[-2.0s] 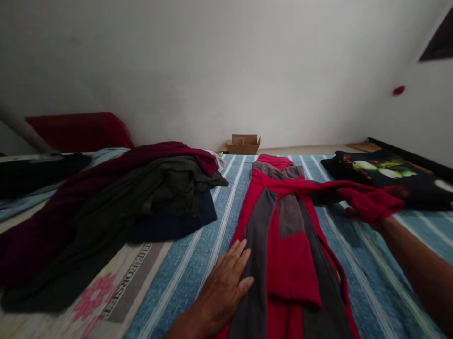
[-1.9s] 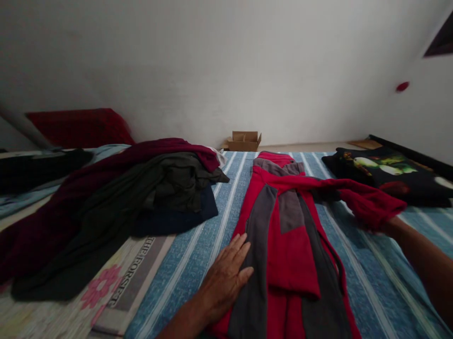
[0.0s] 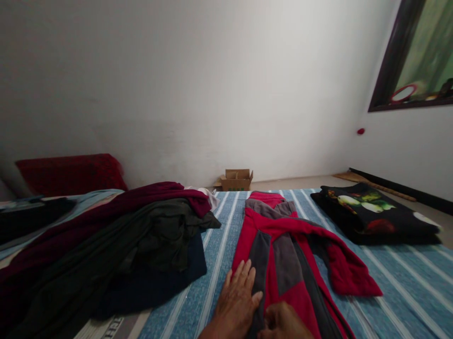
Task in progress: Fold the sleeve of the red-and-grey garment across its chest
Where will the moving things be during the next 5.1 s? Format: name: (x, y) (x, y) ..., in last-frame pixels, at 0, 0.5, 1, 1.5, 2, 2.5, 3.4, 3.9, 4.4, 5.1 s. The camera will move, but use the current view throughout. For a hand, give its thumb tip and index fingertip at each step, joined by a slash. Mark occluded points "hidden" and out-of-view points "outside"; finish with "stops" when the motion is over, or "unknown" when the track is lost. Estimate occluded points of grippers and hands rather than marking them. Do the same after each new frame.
red-and-grey fleece jacket: (289, 271) (284, 264) (282, 251) (278, 248) (284, 249) (280, 247) (280, 248) (277, 245) (281, 248) (281, 248)
left hand: (259, 296)/(257, 272) (258, 223)/(258, 220) (258, 227)/(258, 220) (248, 228)/(247, 226) unknown
right hand: outside/(266, 332) (264, 246)/(269, 253) (249, 202)/(248, 200) (247, 202)/(253, 203) (250, 193)/(252, 195) (247, 196)/(248, 198) (247, 198)/(252, 198) unknown

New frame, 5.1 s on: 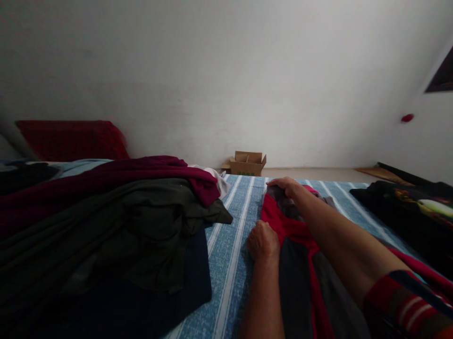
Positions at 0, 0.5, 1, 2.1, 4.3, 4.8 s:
left hand: (265, 225)/(264, 229) (266, 226)/(265, 229) (267, 226)/(266, 229) (267, 226)/(265, 229) (269, 226)/(266, 229) (271, 209)/(267, 205)

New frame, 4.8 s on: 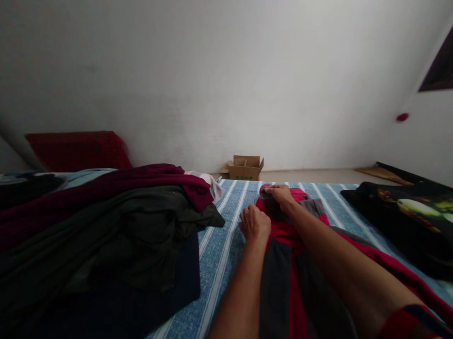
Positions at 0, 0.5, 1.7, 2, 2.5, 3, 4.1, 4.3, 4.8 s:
left hand: (260, 213)/(257, 210) (271, 200)/(269, 196) (280, 198)/(275, 185) (281, 199)/(276, 185) (279, 196)/(279, 186) (277, 194)/(278, 184) (287, 204)/(289, 201) (285, 200)/(285, 198) (278, 195)/(280, 192)

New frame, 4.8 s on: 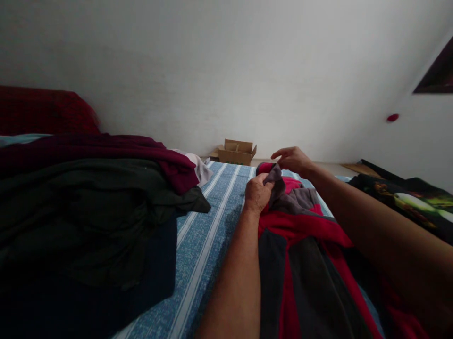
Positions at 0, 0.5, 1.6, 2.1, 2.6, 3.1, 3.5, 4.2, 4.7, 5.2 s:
red-and-grey fleece jacket: (300, 249) (302, 251) (296, 250) (292, 248) (290, 250) (291, 250) (293, 255) (304, 289) (305, 293) (301, 286)
left hand: (273, 182)/(275, 179) (267, 174)/(265, 171) (254, 189)/(249, 177) (249, 187)/(247, 181) (245, 188)/(243, 193) (246, 192)/(241, 187) (250, 190)/(250, 188) (262, 225)/(259, 213) (262, 234)/(260, 218) (260, 235)/(264, 223)

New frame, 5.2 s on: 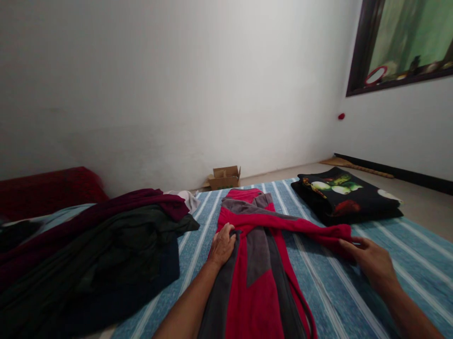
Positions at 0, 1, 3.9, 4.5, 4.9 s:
left hand: (232, 236)/(235, 228) (238, 236)/(246, 232) (239, 233)/(245, 229) (234, 230)/(236, 218) (237, 218)/(242, 214)
right hand: (341, 238)/(348, 240) (354, 231)/(355, 234) (361, 217)/(358, 227) (349, 232)/(354, 229) (350, 233)/(355, 229)

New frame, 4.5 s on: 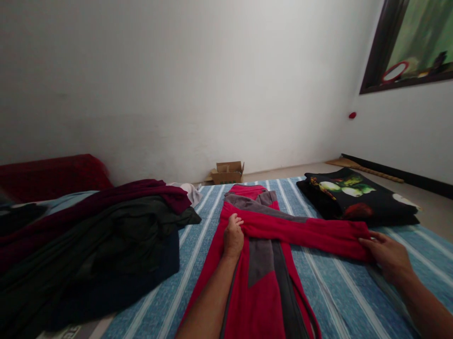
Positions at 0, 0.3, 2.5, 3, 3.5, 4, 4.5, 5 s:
red-and-grey fleece jacket: (261, 264) (261, 259) (258, 248) (258, 250) (259, 254) (260, 255) (258, 254) (257, 252)
left hand: (236, 227)/(238, 215) (239, 214)/(244, 211) (266, 209)/(260, 202) (270, 211)/(261, 201) (260, 216)/(259, 215) (256, 233)/(259, 236) (257, 226)/(259, 227) (275, 212)/(263, 204)
right hand: (357, 237)/(361, 234) (358, 238)/(363, 234) (367, 249)/(374, 256) (356, 234)/(352, 230) (357, 236)/(355, 237) (356, 237)/(353, 237) (358, 237)/(354, 234) (359, 236)/(353, 231)

